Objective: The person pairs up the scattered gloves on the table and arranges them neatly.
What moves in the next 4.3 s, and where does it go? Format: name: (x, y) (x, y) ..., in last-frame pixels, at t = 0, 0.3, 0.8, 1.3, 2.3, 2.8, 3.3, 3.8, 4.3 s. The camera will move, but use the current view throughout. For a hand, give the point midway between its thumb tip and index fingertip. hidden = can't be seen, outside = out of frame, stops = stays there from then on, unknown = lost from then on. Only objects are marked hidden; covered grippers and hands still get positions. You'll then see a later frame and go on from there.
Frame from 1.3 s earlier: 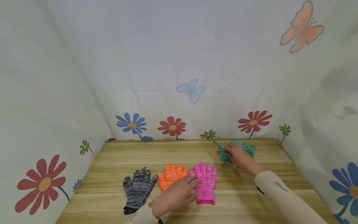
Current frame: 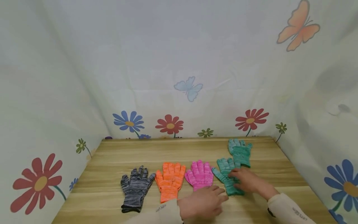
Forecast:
left hand: (221, 202) (232, 205) (236, 205) (238, 206) (242, 214) (242, 215) (240, 209) stops
right hand: (226, 180) (226, 173) (226, 173) (226, 172) (225, 176) (229, 163) (233, 151) stops

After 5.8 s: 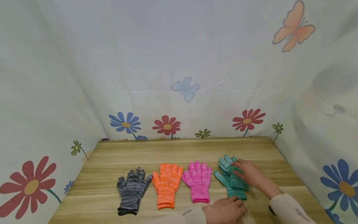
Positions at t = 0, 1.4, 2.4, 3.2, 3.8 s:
right hand: (227, 168) (229, 191) (226, 175) (221, 176) (220, 176)

